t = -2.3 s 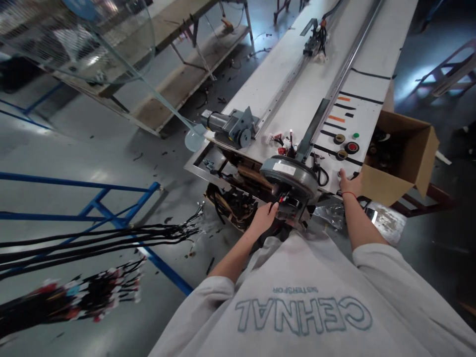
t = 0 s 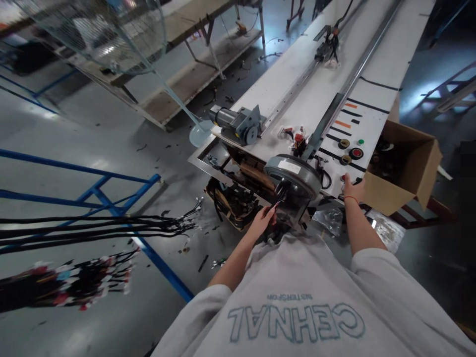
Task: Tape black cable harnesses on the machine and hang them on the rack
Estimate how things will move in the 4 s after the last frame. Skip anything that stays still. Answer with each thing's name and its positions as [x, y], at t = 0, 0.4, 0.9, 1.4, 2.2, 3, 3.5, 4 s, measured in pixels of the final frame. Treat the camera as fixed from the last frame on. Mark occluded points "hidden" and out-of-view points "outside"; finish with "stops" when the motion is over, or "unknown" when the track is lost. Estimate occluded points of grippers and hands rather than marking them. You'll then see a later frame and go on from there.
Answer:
black cable harness with red and white connectors: hidden [273, 209] [280, 203] [279, 203] [290, 203] [264, 222] [269, 210] [269, 214]

